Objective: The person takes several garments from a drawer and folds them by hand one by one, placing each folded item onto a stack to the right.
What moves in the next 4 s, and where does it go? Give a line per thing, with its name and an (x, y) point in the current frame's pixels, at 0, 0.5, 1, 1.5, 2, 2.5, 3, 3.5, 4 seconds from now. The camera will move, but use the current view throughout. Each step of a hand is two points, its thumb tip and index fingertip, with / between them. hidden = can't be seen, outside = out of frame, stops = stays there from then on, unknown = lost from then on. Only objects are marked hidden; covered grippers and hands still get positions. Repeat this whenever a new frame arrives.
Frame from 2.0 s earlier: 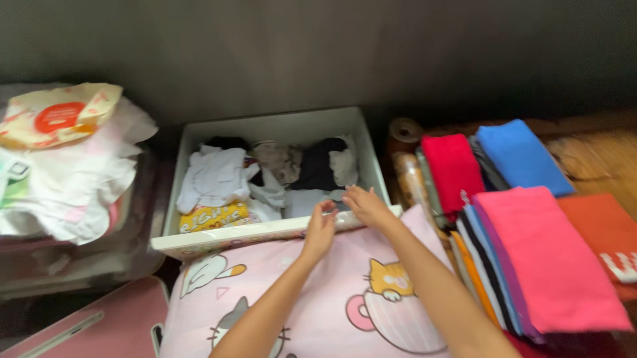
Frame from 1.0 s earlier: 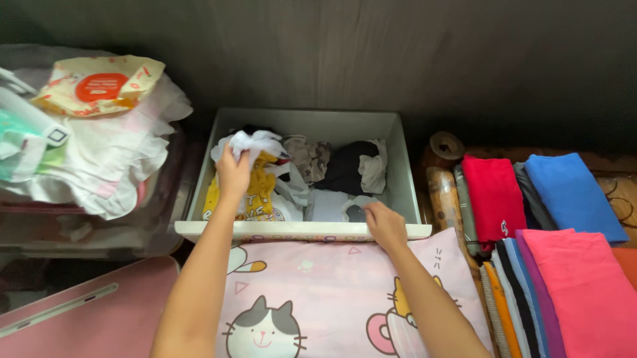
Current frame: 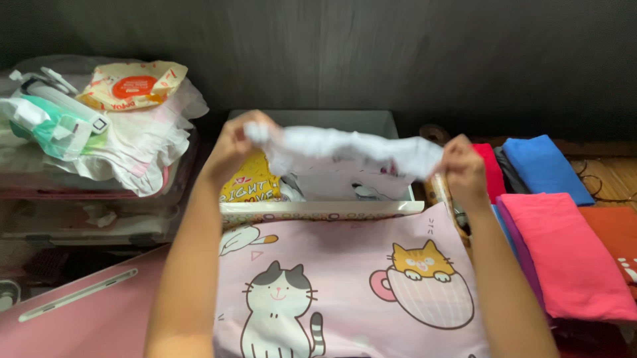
white Raptors jersey: (343, 161) (330, 223) (330, 225) (334, 222) (343, 257) stops
left hand: (267, 145)/(269, 137) (278, 253)/(260, 250) (276, 228)/(281, 234) (276, 228)/(284, 223) (267, 306)/(268, 285) (347, 280)/(339, 253) (265, 294)/(260, 263) (315, 226)/(304, 211) (279, 301)/(285, 303)
right hand: (453, 179)/(433, 171) (397, 210)/(393, 207) (387, 227)/(397, 231) (419, 218)/(423, 198) (431, 278)/(435, 245) (364, 285)/(368, 257) (423, 268)/(435, 241) (334, 238)/(342, 206) (368, 301)/(337, 301)

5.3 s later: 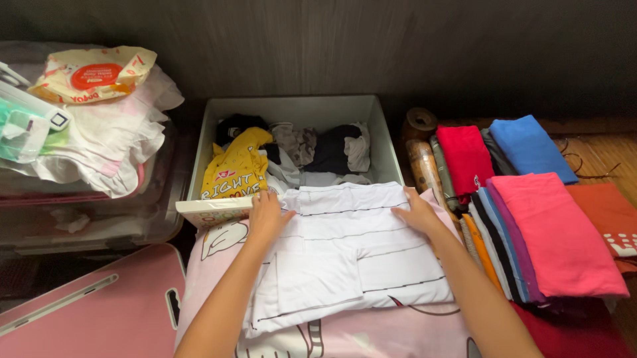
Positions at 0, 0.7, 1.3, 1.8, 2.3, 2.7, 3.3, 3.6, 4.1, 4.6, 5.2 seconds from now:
white Raptors jersey: (346, 254) (345, 247) (352, 248) (346, 246) (336, 264) (336, 263) (334, 262) (339, 265) (341, 265) (342, 267) (347, 268)
left hand: (294, 213)/(271, 193) (291, 183)/(271, 191) (298, 180)/(287, 181) (284, 201)/(279, 193) (292, 242)/(285, 242) (286, 260)/(279, 253) (274, 246)/(271, 238) (322, 248)/(317, 227) (259, 217)/(250, 218) (321, 219)/(324, 199) (366, 266)/(321, 222)
right hand: (392, 211)/(404, 185) (388, 184)/(390, 172) (388, 181)/(388, 167) (419, 207)/(411, 183) (367, 224)/(366, 215) (349, 239)/(347, 222) (344, 232)/(340, 213) (346, 230)/(340, 214) (368, 231)/(373, 214) (377, 226)/(386, 206) (417, 250)/(422, 224)

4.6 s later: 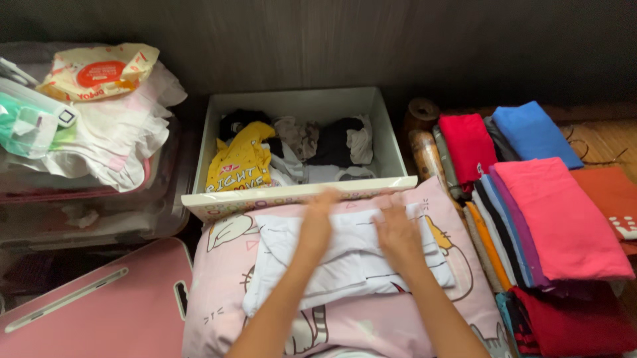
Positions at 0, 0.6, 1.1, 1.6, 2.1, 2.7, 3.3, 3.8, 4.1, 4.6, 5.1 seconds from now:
white Raptors jersey: (346, 257) (351, 258) (315, 260) (315, 263) (309, 256) (266, 265) (304, 243) (394, 220) (432, 177) (473, 132) (464, 138)
left hand: (325, 210)/(328, 190) (370, 254)/(325, 212) (325, 219)/(339, 208) (332, 250)/(316, 221) (293, 225)/(302, 214) (253, 250)/(232, 239) (288, 251)/(276, 230) (373, 202)/(379, 199) (381, 191)/(394, 188) (387, 215)/(396, 214) (385, 212)/(395, 213)
right hand: (381, 215)/(390, 197) (421, 239)/(425, 214) (361, 232)/(362, 190) (336, 244)/(336, 225) (358, 221)/(342, 206) (266, 258)/(272, 226) (309, 237)/(305, 220) (407, 217)/(396, 200) (445, 174)/(437, 162) (482, 132)/(477, 129) (479, 121)/(491, 109)

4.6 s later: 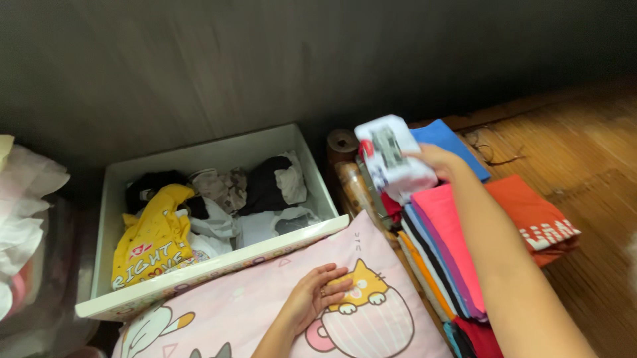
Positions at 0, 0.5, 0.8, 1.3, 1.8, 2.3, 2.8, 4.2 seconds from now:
yellow printed T-shirt: (153, 239) (153, 239) (153, 239) (153, 239) (153, 239) (152, 240) (155, 238) (258, 322)
left hand: (323, 272)/(334, 266) (320, 269)/(333, 265) (323, 271)/(334, 265) (326, 273)/(335, 266) (205, 243)/(187, 237) (197, 267)/(177, 259) (191, 251)/(169, 254) (211, 322)/(210, 343)
right hand: (402, 156)/(398, 153) (397, 147)/(406, 133) (368, 155)/(378, 135) (374, 192)/(396, 158) (300, 242)/(301, 220) (300, 243)/(301, 224) (300, 243)/(301, 224) (336, 321)/(310, 304)

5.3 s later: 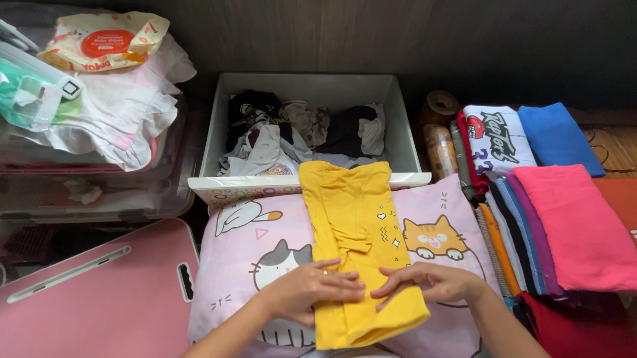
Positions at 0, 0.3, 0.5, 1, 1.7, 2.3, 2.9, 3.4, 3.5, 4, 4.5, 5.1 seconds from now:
yellow printed T-shirt: (356, 249) (351, 222) (350, 219) (355, 220) (353, 220) (359, 226) (358, 219) (352, 179) (355, 171) (358, 187) (369, 196) (372, 228)
left hand: (317, 313)/(357, 292) (324, 244)/(334, 257) (328, 238)/(337, 253) (303, 247)/(306, 222) (326, 266)/(350, 242) (324, 268)/(338, 259) (327, 214)/(319, 219) (289, 173)/(295, 169) (297, 176)/(300, 169) (354, 192)/(354, 181) (320, 175)/(336, 174) (318, 204)/(329, 195)
right hand: (411, 302)/(395, 297) (397, 235)/(391, 229) (390, 231)/(394, 205) (412, 246)/(387, 222) (404, 256)/(377, 241) (407, 250)/(396, 244) (398, 221)/(396, 201) (361, 181)/(365, 170) (376, 160)/(369, 159) (397, 183)/(372, 181) (416, 189)/(405, 182) (351, 267)/(355, 221)

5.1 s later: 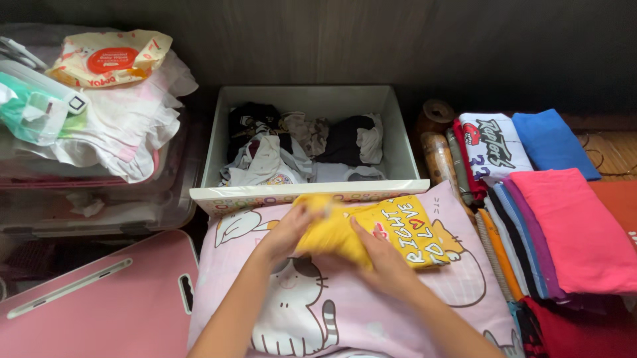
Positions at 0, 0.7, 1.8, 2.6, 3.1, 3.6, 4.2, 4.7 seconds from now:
yellow printed T-shirt: (370, 233) (386, 218) (401, 166) (381, 152) (349, 270) (362, 259) (358, 255) (324, 283)
left hand: (317, 211)/(327, 202) (345, 212)/(347, 199) (402, 141)/(369, 56) (346, 154)/(351, 129) (294, 287)/(299, 277) (323, 263)/(325, 251) (305, 269)/(312, 252) (230, 302)/(261, 286)
right hand: (351, 273)/(354, 227) (373, 224)/(371, 213) (491, 119)/(448, 114) (400, 218)/(392, 199) outside/(314, 326) (377, 294)/(364, 282) (355, 300)/(347, 289) (300, 277)/(278, 251)

